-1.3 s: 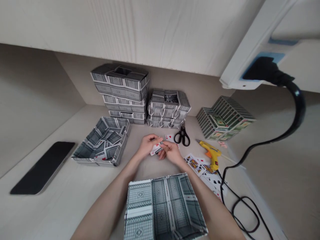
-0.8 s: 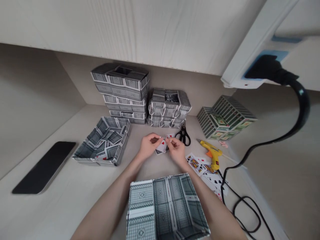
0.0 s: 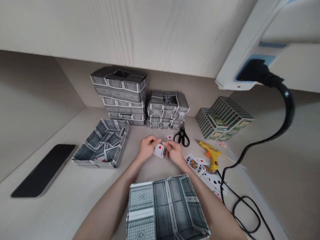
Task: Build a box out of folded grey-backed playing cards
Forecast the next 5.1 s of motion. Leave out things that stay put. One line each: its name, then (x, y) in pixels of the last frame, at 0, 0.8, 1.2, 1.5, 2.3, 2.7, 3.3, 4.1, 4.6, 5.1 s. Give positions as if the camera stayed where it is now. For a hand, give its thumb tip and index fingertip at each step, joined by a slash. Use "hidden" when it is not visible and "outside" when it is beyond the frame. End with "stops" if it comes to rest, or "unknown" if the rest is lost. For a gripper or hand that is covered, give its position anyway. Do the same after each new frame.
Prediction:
red heart playing card: (159, 151) (159, 148) (159, 149) (159, 149) (159, 149) (160, 150) (159, 150) (161, 138) stops
left hand: (161, 140)/(157, 145) (160, 142)/(158, 143) (160, 142)/(158, 143) (161, 142)/(158, 143) (161, 143)/(159, 143) (162, 144)/(159, 144) (160, 140)/(159, 142) (162, 142)/(159, 134) (162, 144)/(159, 144) (160, 140)/(160, 141)
right hand: (163, 143)/(164, 149) (168, 143)/(162, 141) (166, 144)/(161, 142) (166, 144)/(162, 142) (167, 144)/(163, 144) (169, 141)/(167, 140) (163, 143)/(163, 146) (166, 141)/(169, 137) (164, 142)/(167, 142) (164, 143)/(167, 143)

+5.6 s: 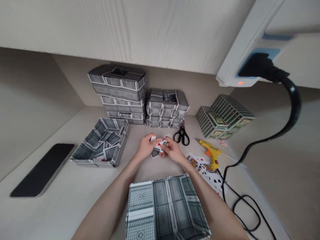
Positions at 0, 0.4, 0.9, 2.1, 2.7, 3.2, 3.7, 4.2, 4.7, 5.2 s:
left hand: (161, 140)/(158, 141) (158, 138)/(158, 142) (159, 139)/(159, 142) (158, 138)/(156, 133) (156, 137)/(157, 140) (155, 138)/(158, 137) (155, 138)/(157, 139) (157, 139)/(159, 140) stops
right hand: (160, 146)/(162, 145) (160, 146)/(161, 145) (162, 143)/(161, 148) (163, 140)/(164, 137) (164, 140)/(164, 138) (165, 140)/(164, 139) (164, 141)/(163, 140) (164, 141)/(165, 141) (164, 141)/(165, 140) (167, 138)/(162, 142)

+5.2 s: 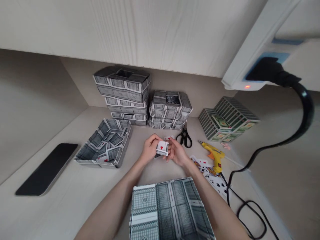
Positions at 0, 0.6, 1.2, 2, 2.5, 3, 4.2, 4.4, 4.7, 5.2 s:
right hand: (170, 140)/(164, 144) (165, 144)/(160, 150) (165, 144)/(160, 146) (162, 147)/(159, 146) (163, 146)/(159, 147) stops

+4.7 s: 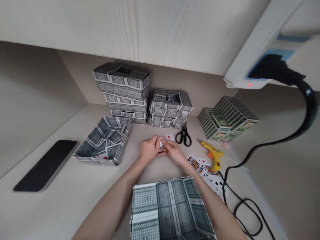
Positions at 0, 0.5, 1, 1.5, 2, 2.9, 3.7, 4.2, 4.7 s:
left hand: (161, 140)/(158, 142) (162, 141)/(158, 144) (159, 137)/(158, 145) (157, 135)/(159, 137) (162, 138)/(162, 137) (162, 140)/(161, 141) (162, 142)/(162, 145) (162, 140)/(161, 141) (162, 140)/(161, 141)
right hand: (163, 141)/(160, 145) (163, 142)/(160, 145) (164, 143)/(160, 145) (162, 144)/(161, 141) (170, 138)/(168, 137) (167, 141)/(166, 141) (167, 141)/(166, 142) (168, 140)/(165, 138) (167, 141)/(166, 139)

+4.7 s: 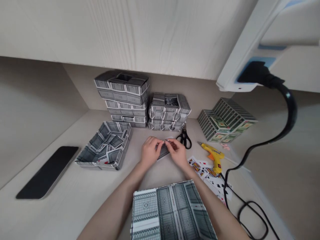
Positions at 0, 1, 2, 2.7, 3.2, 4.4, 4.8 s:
left hand: (162, 143)/(161, 144) (162, 144)/(162, 146) (162, 145)/(162, 146) (163, 144)/(163, 146) (163, 144)/(165, 141) (163, 144)/(163, 140) (160, 142)/(161, 134)

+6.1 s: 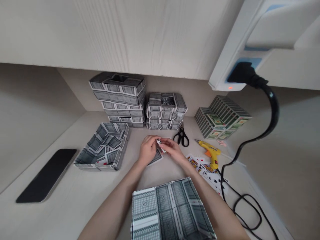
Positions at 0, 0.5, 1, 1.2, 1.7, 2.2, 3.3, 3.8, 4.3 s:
red heart playing card: (159, 143) (160, 141) (164, 142) (163, 143) (165, 142) (162, 139) (166, 144) (155, 138) (153, 136)
folded grey-backed playing card: hidden hidden hidden hidden (165, 146) (164, 149) (169, 139) (170, 142) (166, 142)
left hand: (155, 142)/(161, 139) (157, 141)/(161, 139) (161, 145)/(164, 143) (160, 143)/(162, 142) (161, 143)/(161, 142) (157, 140)/(157, 139) (163, 146)/(164, 145) (155, 139)/(151, 139) (156, 136)/(156, 133)
right hand: (161, 146)/(160, 141) (163, 144)/(161, 141) (168, 140)/(169, 134) (168, 140)/(168, 135) (169, 143)/(168, 136) (168, 145)/(167, 135) (171, 138)/(167, 138) (170, 139)/(169, 135) (170, 138)/(170, 140)

